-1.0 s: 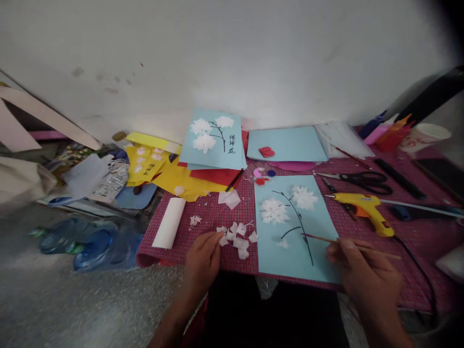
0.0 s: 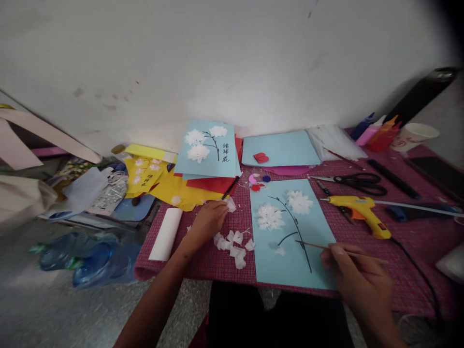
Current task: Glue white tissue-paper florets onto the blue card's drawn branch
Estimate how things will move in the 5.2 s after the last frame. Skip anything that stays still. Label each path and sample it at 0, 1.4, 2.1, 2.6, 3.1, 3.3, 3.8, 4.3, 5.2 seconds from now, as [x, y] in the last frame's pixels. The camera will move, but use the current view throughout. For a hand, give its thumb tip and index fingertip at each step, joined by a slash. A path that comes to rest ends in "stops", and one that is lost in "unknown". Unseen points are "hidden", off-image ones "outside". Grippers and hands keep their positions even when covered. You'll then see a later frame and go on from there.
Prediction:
thin wooden stick: hidden [308, 274] [310, 295] [310, 306] [308, 310] [306, 304] [305, 296] [307, 298] [357, 251]
white tissue-paper piece: [230, 204] [261, 254] [265, 280] [271, 308] [271, 306] [269, 302] [270, 302] [271, 304] [222, 241]
left hand: [225, 212]/[231, 211] [257, 254]/[259, 242] [266, 277]/[267, 273] [274, 305]/[276, 306] [272, 307]/[277, 307] [269, 302]/[277, 307] [267, 309]/[280, 301] [270, 304]/[275, 303] [212, 243]/[227, 233]

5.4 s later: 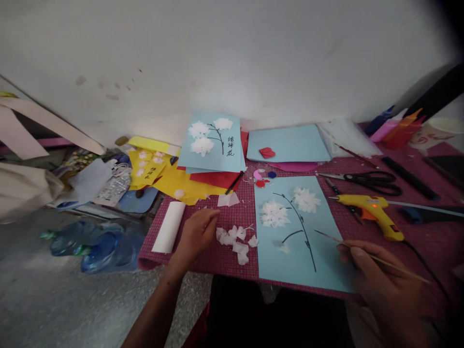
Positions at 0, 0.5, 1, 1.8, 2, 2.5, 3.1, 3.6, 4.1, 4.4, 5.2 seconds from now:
thin wooden stick: [368, 255] [367, 255] [382, 268] [319, 276] [316, 272] [312, 274] [310, 282] [315, 283] [315, 292] [315, 287] [302, 288]
white tissue-paper piece: [224, 200] [233, 195] [234, 202] [267, 247] [265, 251] [263, 256] [265, 266] [270, 274] [271, 278] [274, 279] [256, 253]
left hand: [215, 218]/[222, 214] [234, 202]/[236, 203] [237, 202]/[235, 203] [267, 256]/[268, 241] [271, 257]/[270, 245] [270, 261]/[268, 250] [269, 264]/[272, 260] [275, 274]/[280, 272] [273, 275]/[280, 276] [273, 280]/[282, 281] [264, 295]/[278, 293]
right hand: [352, 248]/[347, 245] [350, 247]/[346, 245] [359, 260]/[354, 248] [305, 274]/[298, 261] [307, 272]/[299, 260] [302, 275]/[295, 264] [297, 278]/[289, 275] [301, 279]/[294, 284] [299, 290]/[291, 292] [297, 280]/[294, 294] [289, 281]/[288, 293]

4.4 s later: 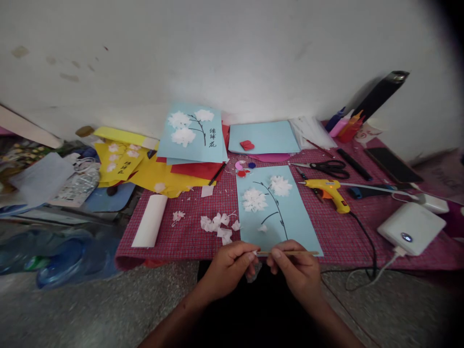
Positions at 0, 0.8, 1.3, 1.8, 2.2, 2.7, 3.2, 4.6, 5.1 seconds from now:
thin wooden stick: [287, 253] [278, 257] [315, 229] [318, 228] [320, 227] [292, 247] [287, 243] [279, 247] [280, 246]
white tissue-paper piece: [255, 254] [239, 235] [230, 226] [233, 216] [233, 216] hidden hidden hidden hidden
white tissue-paper piece: [207, 190] [207, 190] [207, 190] [210, 190] [206, 189] [244, 228] [246, 237] [243, 244] [245, 245]
left hand: [254, 254]/[261, 255] [247, 268]/[258, 264] [229, 235]/[237, 225] [210, 197]/[212, 193] [205, 191]/[208, 193] [245, 229]/[243, 227] [245, 238]/[247, 234] [250, 252]/[250, 240] [249, 247]/[251, 237]
right hand: [274, 251]/[271, 262] [267, 253]/[266, 264] [304, 225]/[302, 229] unknown

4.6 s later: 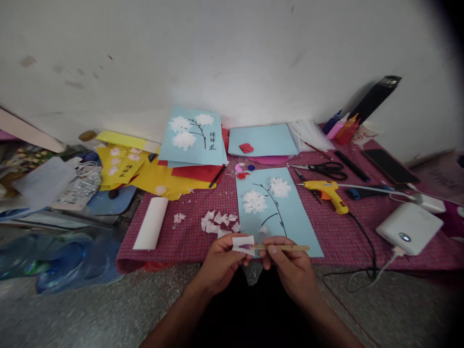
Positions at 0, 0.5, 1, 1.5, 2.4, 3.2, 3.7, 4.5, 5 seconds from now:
thin wooden stick: [279, 247] [280, 246] [282, 249] [281, 259] [282, 274] [283, 270] [286, 269] [341, 237] [334, 235]
white tissue-paper piece: [244, 245] [245, 246] [247, 246] [248, 251] [254, 280] [257, 276] [258, 274] [248, 252] [243, 249]
left hand: [250, 252]/[250, 240] [249, 248]/[251, 238] [246, 247]/[251, 240] [249, 254]/[257, 243] [260, 288]/[272, 271] [262, 283]/[277, 268] [262, 282]/[274, 264] [252, 253]/[258, 244] [245, 254]/[250, 239]
right hand: [269, 247]/[264, 244] [271, 245]/[265, 244] [272, 246]/[266, 246] [266, 259]/[258, 256] [264, 275]/[265, 285] [272, 272]/[269, 276] [269, 274]/[270, 280] [337, 231]/[319, 220] [331, 200]/[334, 198]

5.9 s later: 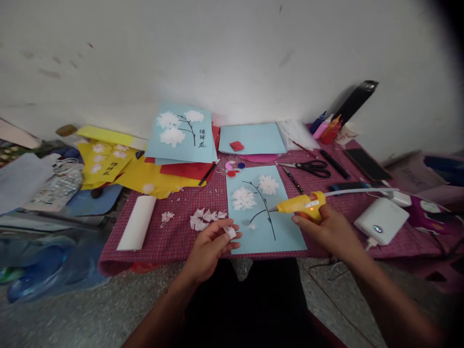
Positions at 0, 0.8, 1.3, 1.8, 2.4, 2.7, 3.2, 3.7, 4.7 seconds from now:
yellow hot glue gun: [307, 204] [302, 206] [293, 207] [293, 205] [291, 208] [291, 209] [276, 215] [282, 206] [265, 205]
white tissue-paper piece: [231, 232] [250, 220] [266, 223] [266, 221] [267, 223] [267, 226] [263, 234] [243, 227] [242, 211]
left hand: [233, 235]/[233, 224] [256, 225]/[252, 207] [271, 233]/[272, 209] [266, 227]/[268, 222] [268, 225]/[263, 224] [268, 230]/[267, 228] [263, 240]/[265, 240] [246, 232]/[248, 229] [239, 215]/[243, 218]
right hand: [293, 217]/[308, 219] [276, 223]/[287, 223] [267, 227]/[275, 227] [266, 222]/[274, 224] [265, 228]/[274, 221] [268, 226]/[274, 225] [266, 235]/[273, 228] [275, 225]/[286, 227] [276, 215]/[278, 209]

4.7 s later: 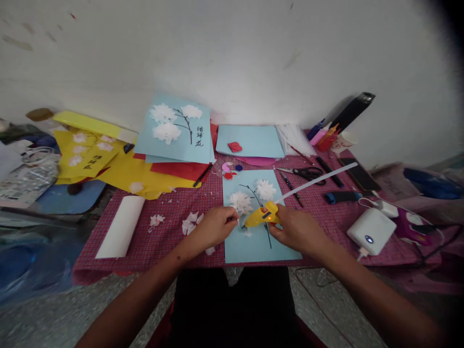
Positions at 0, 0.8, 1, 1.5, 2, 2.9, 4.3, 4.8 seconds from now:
yellow hot glue gun: [265, 214] [268, 214] [270, 215] [273, 216] [275, 220] [284, 222] [276, 222] [283, 222]
white tissue-paper piece: [239, 217] [240, 219] [242, 218] [246, 224] stops
left hand: [236, 222]/[240, 225] [238, 220]/[242, 224] [239, 221]/[243, 225] [243, 221]/[245, 227] [248, 223]/[246, 231] [245, 223]/[252, 222] [246, 224]/[249, 226] [245, 225]/[248, 228]
right hand: [273, 223]/[275, 216] [277, 222]/[277, 217] [279, 224]/[279, 218] [283, 226]/[285, 221] [282, 228]/[286, 224] [288, 230]/[293, 225] [281, 230]/[286, 226] [287, 231]/[293, 226]

